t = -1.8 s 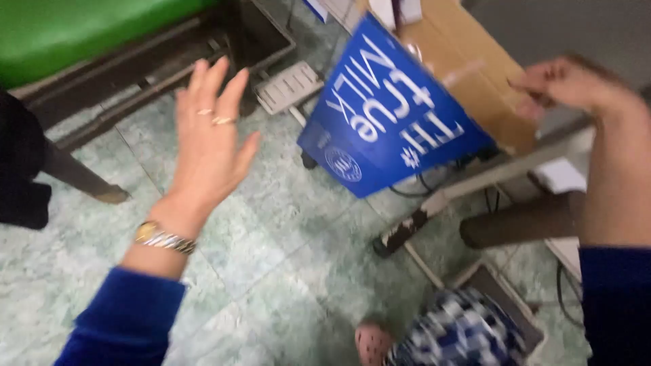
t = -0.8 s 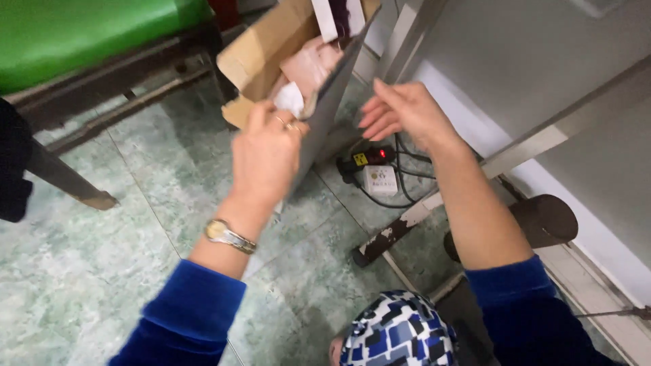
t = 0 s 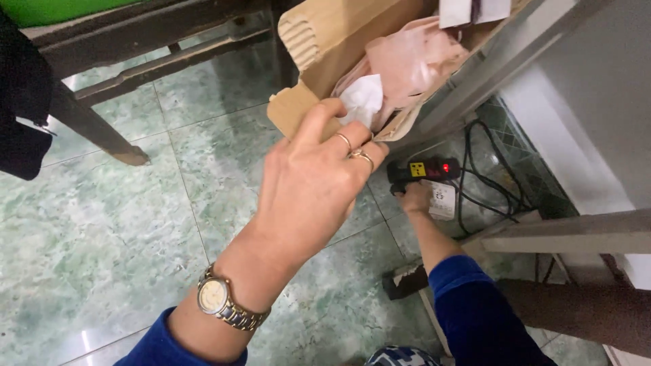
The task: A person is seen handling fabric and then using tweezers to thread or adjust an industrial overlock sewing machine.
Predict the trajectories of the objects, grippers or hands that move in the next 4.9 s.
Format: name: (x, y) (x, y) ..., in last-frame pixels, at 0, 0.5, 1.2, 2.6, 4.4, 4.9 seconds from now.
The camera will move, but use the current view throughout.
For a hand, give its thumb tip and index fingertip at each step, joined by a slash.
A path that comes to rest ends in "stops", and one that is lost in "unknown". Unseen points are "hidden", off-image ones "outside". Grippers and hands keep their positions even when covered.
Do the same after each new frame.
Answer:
blue TH true MILK cardboard box: (376, 76) (383, 76) (379, 72) (415, 140) (448, 135) (448, 135)
left hand: (343, 153)/(375, 149) (345, 139)/(370, 143) (359, 124)/(362, 145) (479, 242)/(486, 214) unknown
right hand: (396, 191)/(406, 195) (429, 164)/(438, 178) (417, 163)/(426, 167) (458, 187)/(457, 189) unknown

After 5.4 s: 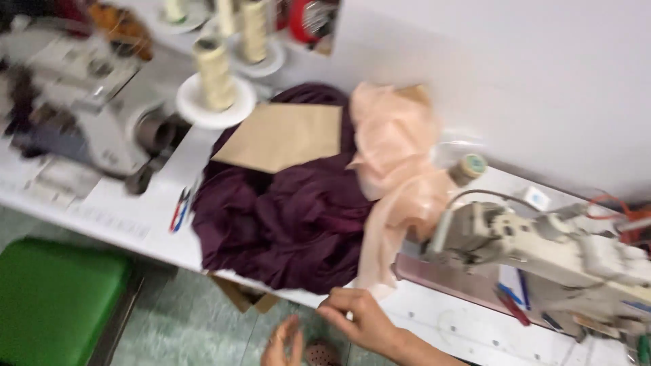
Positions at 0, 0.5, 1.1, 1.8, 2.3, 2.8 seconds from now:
large sheer peach fabric: (397, 168) (397, 168) (389, 165) (389, 158) (248, 195) (229, 246)
small gathered peach fabric piece: hidden hidden hidden hidden (398, 138) (417, 109)
left hand: (298, 334)/(295, 317) (391, 181)/(378, 116) (372, 148)/(379, 140) (363, 162)/(362, 153) (232, 220)/(238, 193) (202, 298)/(204, 248)
right hand: (319, 311)/(323, 316) (389, 224)/(415, 214) (402, 176)/(420, 199) (374, 170)/(369, 163) (376, 165)/(377, 160) (433, 110)/(421, 106)

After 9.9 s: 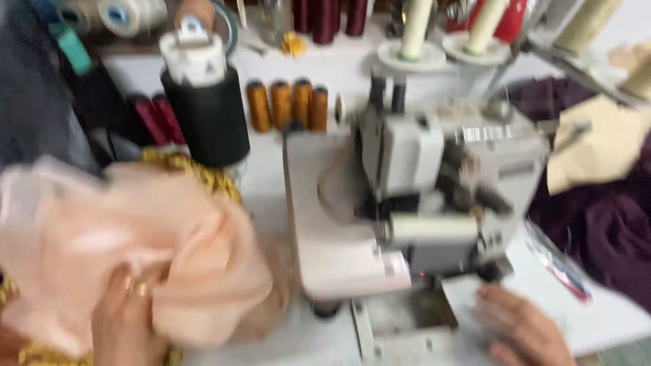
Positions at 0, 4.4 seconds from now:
large sheer peach fabric: (148, 259) (174, 273)
small gathered peach fabric piece: (81, 219) (150, 217)
right hand: (512, 338)/(500, 304) (526, 303)/(510, 319)

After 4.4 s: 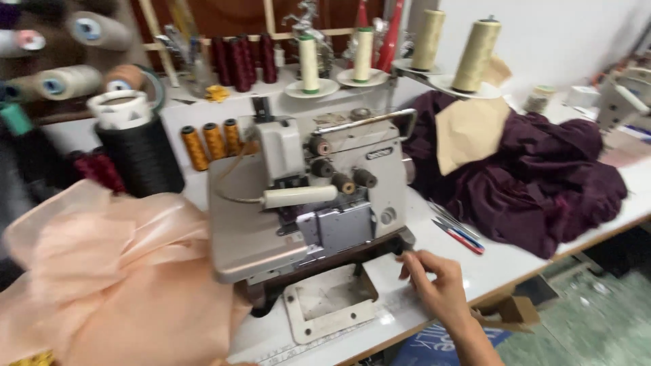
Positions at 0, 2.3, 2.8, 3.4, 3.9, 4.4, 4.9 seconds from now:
metal tweezers: (454, 221) (425, 207) (427, 205) (428, 211) (424, 214) (307, 226) (295, 224)
right hand: (409, 255)/(403, 272) (428, 219)/(427, 220) (428, 221)/(427, 219) (428, 225)/(426, 220) (426, 226)/(428, 221) (316, 229)/(315, 224) (307, 236)/(312, 229)

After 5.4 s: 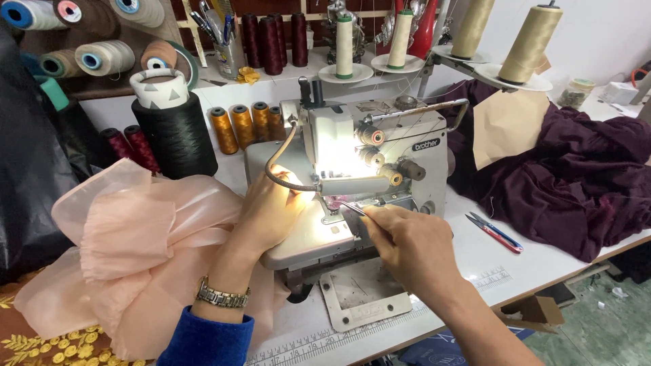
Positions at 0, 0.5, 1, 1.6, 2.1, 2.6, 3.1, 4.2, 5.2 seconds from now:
metal tweezers: (358, 210) (373, 211) (371, 208) (375, 223) (428, 240) (431, 213) (407, 222) (409, 208) (397, 202)
left hand: (298, 199)/(296, 198) (299, 197)/(296, 199) (300, 198)/(297, 199) (299, 198)/(293, 198) (300, 202)/(293, 202) (297, 200)/(289, 201) (298, 195)/(290, 198) (290, 191)/(288, 197) (287, 191)/(274, 202)
right hand: (364, 221)/(363, 214) (380, 221)/(373, 220) (378, 214)/(374, 228) (386, 223)/(388, 234) (437, 241)/(428, 234) (426, 212)/(422, 209) (433, 221)/(404, 217) (398, 208)/(398, 197) (386, 198)/(389, 194)

